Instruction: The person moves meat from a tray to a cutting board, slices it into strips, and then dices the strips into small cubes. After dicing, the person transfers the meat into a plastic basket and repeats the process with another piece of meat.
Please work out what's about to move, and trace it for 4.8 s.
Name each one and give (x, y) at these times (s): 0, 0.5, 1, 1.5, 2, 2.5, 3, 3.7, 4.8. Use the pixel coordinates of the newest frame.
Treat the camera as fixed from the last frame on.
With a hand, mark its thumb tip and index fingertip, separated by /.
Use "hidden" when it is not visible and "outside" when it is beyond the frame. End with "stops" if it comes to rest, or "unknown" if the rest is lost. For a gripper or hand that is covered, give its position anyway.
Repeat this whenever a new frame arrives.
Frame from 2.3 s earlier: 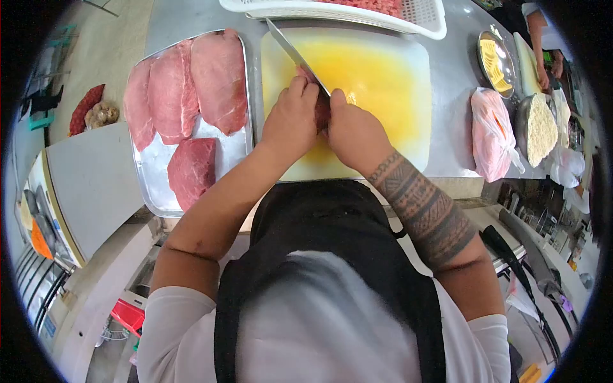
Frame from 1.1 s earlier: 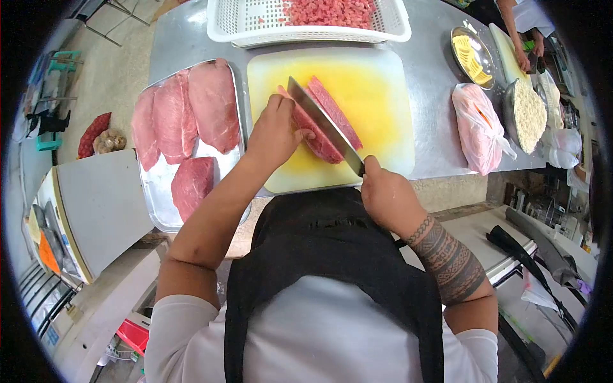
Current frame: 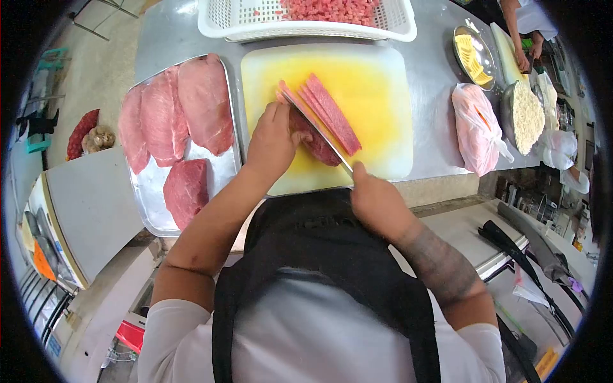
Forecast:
steel cleaver with wooden handle: (318, 132) (319, 134) (286, 106) (323, 145) (326, 153) (304, 133) (291, 117) (389, 130) (348, 115)
red raw meat portion: (321, 122) (321, 122) (318, 114) (321, 123) (319, 125) (319, 121) (319, 119) (328, 127) (310, 129)
left hand: (307, 137)/(291, 108) (305, 136)/(291, 112) (291, 135)/(287, 117) (303, 135)/(290, 118) (305, 144)/(292, 123) (294, 140)/(292, 129) (296, 145)/(292, 133) (316, 126)/(317, 103) (333, 147)/(302, 119)
right hand: (359, 186)/(359, 176) (363, 192)/(365, 182) (326, 157)/(326, 150) (358, 197)/(360, 189) (367, 210)/(370, 204) (345, 192)/(347, 185) (329, 169)/(332, 161) (397, 187)/(405, 184) (374, 168)/(377, 158)

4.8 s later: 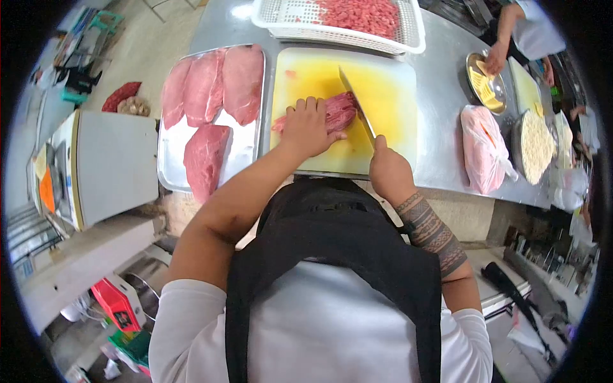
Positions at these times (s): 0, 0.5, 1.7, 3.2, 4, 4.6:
steel cleaver with wooden handle: (357, 105) (366, 107) (341, 79) (345, 97) (342, 89) (331, 89)
red raw meat portion: (324, 114) (325, 118) (315, 118) (335, 114) stops
left hand: (342, 133)/(319, 105) (340, 93)/(329, 94) (340, 108)/(336, 96) (331, 110)/(328, 101) (328, 109)/(326, 102) (325, 113)/(323, 104)
right hand: (375, 156)/(380, 149) (388, 152)/(391, 142) (365, 125)/(368, 112) (370, 152)/(372, 140) (367, 135)/(368, 128) (358, 135)/(360, 129)

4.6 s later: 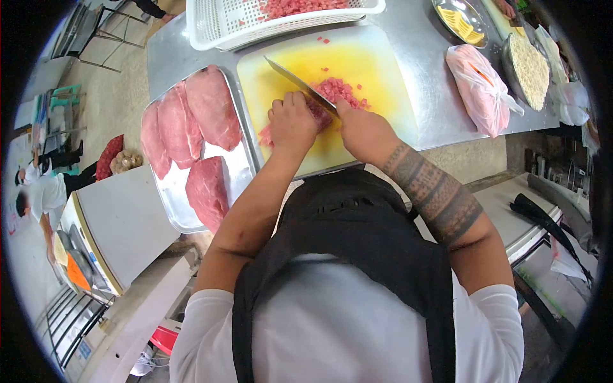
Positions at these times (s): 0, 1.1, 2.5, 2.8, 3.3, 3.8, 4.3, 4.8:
steel cleaver with wooden handle: (302, 85) (307, 94) (303, 80) (302, 88) (304, 91) (320, 103) (304, 95) (298, 96)
red raw meat portion: (321, 107) (323, 108) (335, 96) stops
right hand: (348, 124)/(348, 115) (347, 130)/(350, 121) (347, 114)/(347, 107) (350, 129)/(348, 121) (348, 134)/(348, 124) (371, 148)/(368, 139) (354, 136)/(353, 129) (345, 139)/(345, 128)

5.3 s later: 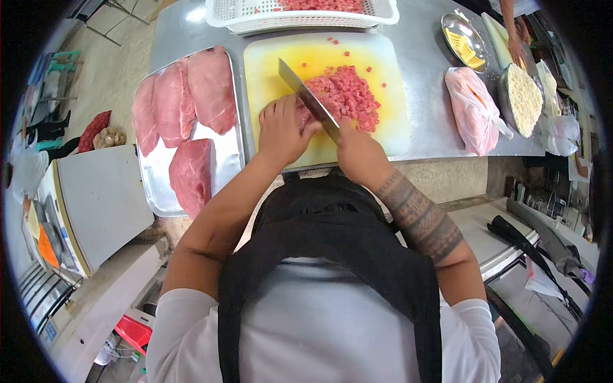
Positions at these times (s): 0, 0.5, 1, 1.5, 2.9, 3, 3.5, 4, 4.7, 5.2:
steel cleaver with wooden handle: (309, 99) (330, 93) (334, 99) (323, 94) (303, 82) (312, 98) (308, 98) (300, 96) (278, 85) (276, 87)
left hand: (311, 120)/(294, 97) (327, 108)/(310, 81) (310, 100)/(305, 91) (310, 100)/(303, 91) (303, 104)/(296, 96) (302, 105)/(296, 97) (293, 108)/(292, 98) (291, 110)/(288, 102) (287, 114)/(287, 105) (284, 114)/(284, 108)
right hand: (344, 143)/(345, 130) (363, 136)/(365, 129) (375, 142)/(375, 134) (366, 139)/(365, 130) (347, 124)/(347, 112) (353, 139)/(352, 130) (353, 141)/(353, 130) (344, 140)/(346, 130) (314, 125)/(315, 114) (310, 125)/(313, 119)

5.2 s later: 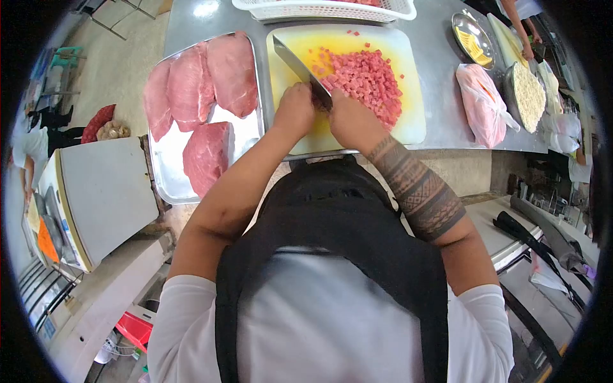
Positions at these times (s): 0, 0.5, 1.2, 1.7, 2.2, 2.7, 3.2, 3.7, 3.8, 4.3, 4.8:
steel cleaver with wooden handle: (303, 71) (298, 69) (334, 100) (377, 120) (404, 93) (418, 73) (422, 85) (406, 99) (399, 93) (384, 99) (403, 21)
red raw meat portion: (362, 85) (362, 85) (372, 80) (372, 80) (373, 89) (362, 96) (370, 92) (364, 90) (365, 88) (365, 86) outside
left hand: (308, 99)/(308, 93) (302, 101)/(305, 97) (354, 139)/(386, 119) (355, 118)/(376, 89) (364, 80)/(343, 52) (379, 62)/(375, 49) (361, 143)/(359, 98) (399, 130)/(390, 90) (401, 126)/(391, 88) (396, 120)/(394, 89) (405, 4)/outside
right hand: (336, 109)/(338, 104) (330, 108)/(333, 101) (389, 154)/(390, 144) (410, 172)/(410, 160) (413, 149)/(418, 135) (435, 122)/(434, 109) (439, 130)/(434, 126) (411, 140)/(409, 137) (405, 135)/(403, 134) (391, 143)/(386, 139) (409, 36)/(406, 43)

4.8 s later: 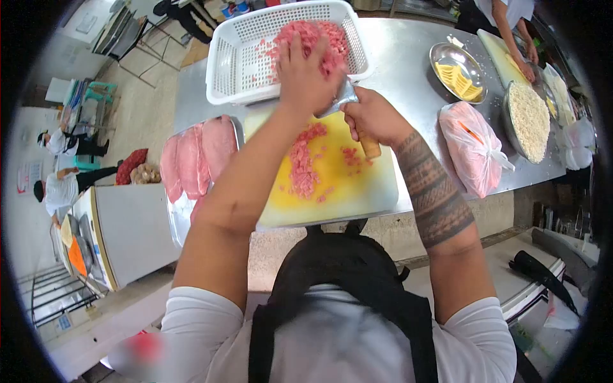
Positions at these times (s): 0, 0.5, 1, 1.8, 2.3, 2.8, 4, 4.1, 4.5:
steel cleaver with wooden handle: (337, 94) (405, 200) (379, 144) (314, 170) (297, 109) (371, 204) (391, 161) (393, 163) (386, 162)
red raw meat portion: (311, 53) (307, 158) (315, 166) (307, 177) (277, 92) hidden hidden hidden hidden
left hand: (343, 69)/(324, 37) (295, 128)/(289, 109) (352, 129)/(353, 101) (328, 204)/(315, 166) (311, 96)/(289, 64) (320, 128)/(324, 125) (401, 87)/(402, 82) (394, 80)/(393, 78) (397, 65)/(402, 57)
right hand: (344, 110)/(346, 117) (400, 239)/(400, 235) (383, 187)/(385, 186) (317, 219)/(318, 214) (303, 145)/(309, 147) (365, 245)/(366, 239) (411, 202)/(413, 201) (410, 202)/(412, 200) (406, 201)/(405, 198)

